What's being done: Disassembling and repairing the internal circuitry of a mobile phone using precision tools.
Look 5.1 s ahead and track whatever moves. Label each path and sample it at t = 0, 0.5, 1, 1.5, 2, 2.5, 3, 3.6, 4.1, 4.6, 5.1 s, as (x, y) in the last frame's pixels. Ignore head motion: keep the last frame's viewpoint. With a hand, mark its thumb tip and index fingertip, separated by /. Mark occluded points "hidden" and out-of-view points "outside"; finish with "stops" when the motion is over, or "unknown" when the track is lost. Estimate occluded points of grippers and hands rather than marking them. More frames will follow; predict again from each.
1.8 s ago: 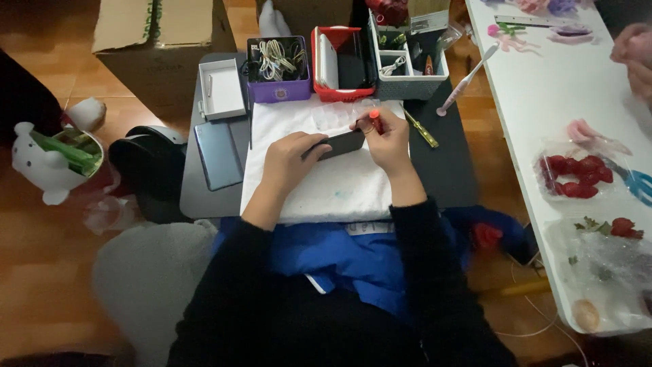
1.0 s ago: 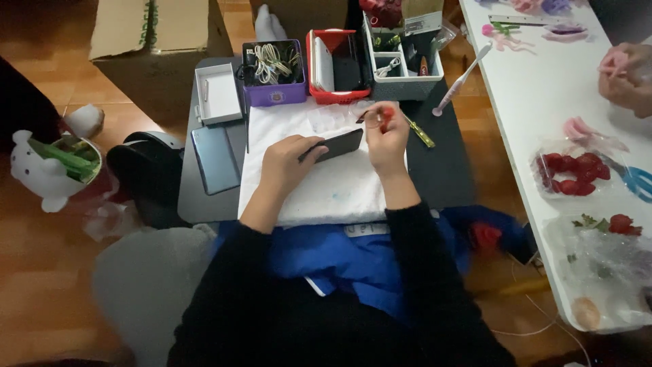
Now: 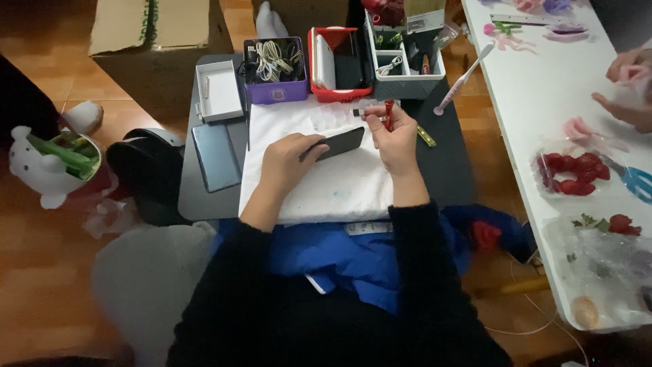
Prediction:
opened black phone with orange flex cables: (332, 145) (332, 144) (333, 145) (332, 145) (332, 147) (332, 147) (332, 152) (330, 179) stops
red precision screwdriver: (388, 115) (390, 118) (384, 126) (366, 129) (361, 128) (360, 137) (384, 142) (372, 115) (347, 125) (346, 125) (341, 128)
small black SIM tray: (358, 112) (362, 118) (361, 127) hidden hidden hidden hidden hidden hidden hidden hidden
left hand: (322, 143)/(323, 136) (323, 144)/(323, 137) (323, 145)/(324, 138) (324, 144)/(325, 138) (324, 145)/(324, 139) (324, 145)/(323, 138) (331, 155)/(327, 147) (314, 137)/(313, 121) (322, 128)/(321, 124) (317, 115)/(319, 108) (313, 116)/(316, 113)
right hand: (365, 113)/(366, 112) (366, 114)/(368, 111) (364, 116)/(360, 123) (365, 120)/(356, 128) (363, 123)/(355, 127) (357, 133)/(357, 137) (372, 138)/(364, 127) (382, 90)/(349, 97) (331, 111)/(324, 116) (333, 110)/(331, 112) (323, 116)/(326, 126)

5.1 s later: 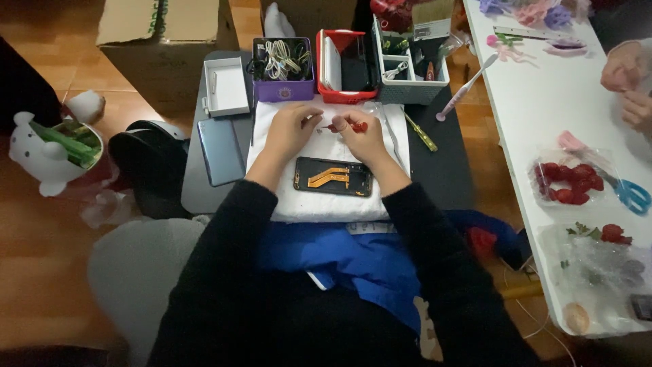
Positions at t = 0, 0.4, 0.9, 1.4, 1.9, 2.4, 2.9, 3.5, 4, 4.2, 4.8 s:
red precision screwdriver: (346, 127) (346, 127) (346, 127) (348, 125) (363, 122) (402, 158) stops
left hand: (319, 115)/(322, 112) (319, 116)/(321, 112) (318, 116)/(322, 112) (318, 116)/(321, 113) (318, 116)/(321, 112) (318, 113)/(327, 107) (324, 193)/(313, 158) (324, 192)/(313, 157) (324, 192)/(313, 157) (324, 192)/(313, 157) (375, 201)/(369, 164)
right hand: (330, 114)/(331, 124) (329, 117)/(332, 127) (329, 116)/(331, 126) (335, 111)/(335, 122) (357, 100)/(348, 122) (406, 135)/(387, 156) (413, 138)/(394, 160) (403, 137)/(388, 158) stops

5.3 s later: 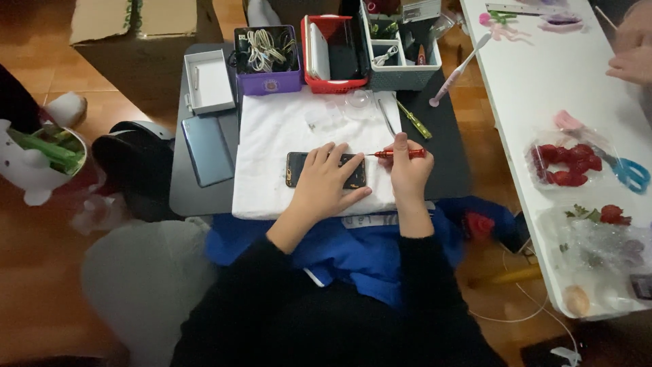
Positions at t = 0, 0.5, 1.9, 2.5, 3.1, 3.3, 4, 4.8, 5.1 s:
red precision screwdriver: (398, 153) (401, 153) (391, 146) (391, 146) (369, 135) (366, 126) (369, 130) (374, 139) (374, 131)
right hand: (401, 128)/(385, 152) (408, 128)/(388, 147) (382, 138)/(377, 149) (381, 139)/(377, 150) (354, 135)/(366, 106) (363, 125)/(362, 102) (367, 123)/(363, 106) (357, 134)/(365, 114) (365, 130)/(365, 105)

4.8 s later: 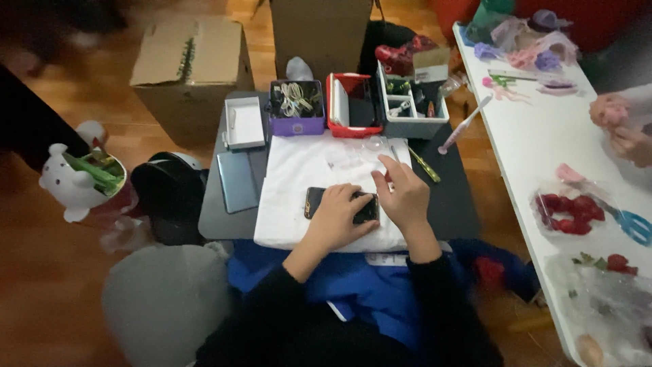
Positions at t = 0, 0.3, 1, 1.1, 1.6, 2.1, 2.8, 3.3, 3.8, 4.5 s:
red precision screwdriver: (387, 178) (387, 171) (386, 180) (384, 183) (389, 182) (382, 184) (356, 154) stops
left hand: (376, 223)/(371, 197) (375, 224)/(371, 198) (376, 224)/(372, 199) (376, 225)/(372, 199) (375, 226)/(371, 199) (374, 226)/(371, 199) (366, 212)/(354, 186) stops
right hand: (372, 173)/(380, 156) (379, 170)/(381, 148) (392, 170)/(389, 148) (381, 171)/(383, 154) (377, 174)/(390, 157) (381, 178)/(383, 161) (358, 145)/(354, 151) stops

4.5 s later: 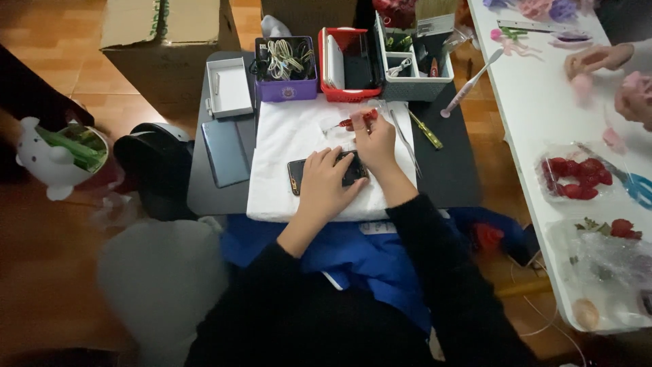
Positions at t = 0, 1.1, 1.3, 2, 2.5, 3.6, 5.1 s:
red precision screwdriver: (356, 119) (363, 136) (362, 135) (360, 136) (360, 136) (360, 137) (366, 139)
left hand: (362, 181)/(351, 155) (326, 151)/(327, 141) (327, 151)/(329, 143) (320, 151)/(320, 136) (321, 150)/(320, 138) (324, 152)/(322, 142) (324, 153)/(324, 144)
right hand: (355, 110)/(354, 117) (368, 125)/(358, 135) (366, 124)/(357, 135) (367, 126)/(355, 134) (367, 127)/(355, 135) (366, 128)/(354, 136) (375, 126)/(360, 139)

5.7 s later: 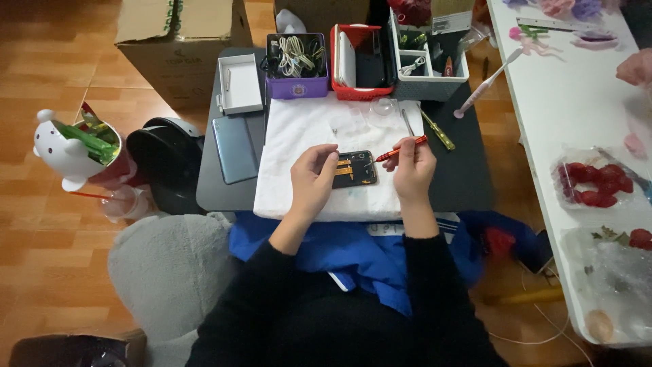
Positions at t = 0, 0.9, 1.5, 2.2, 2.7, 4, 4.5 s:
red precision screwdriver: (400, 149) (401, 153) (400, 155) (396, 155) (395, 156) (380, 168) (381, 171)
right hand: (412, 138)/(394, 151) (411, 139)/(396, 156) (404, 145)/(396, 162) (397, 144)/(393, 161) (396, 146)/(391, 162) (381, 161)/(378, 144) (382, 156)/(383, 143)

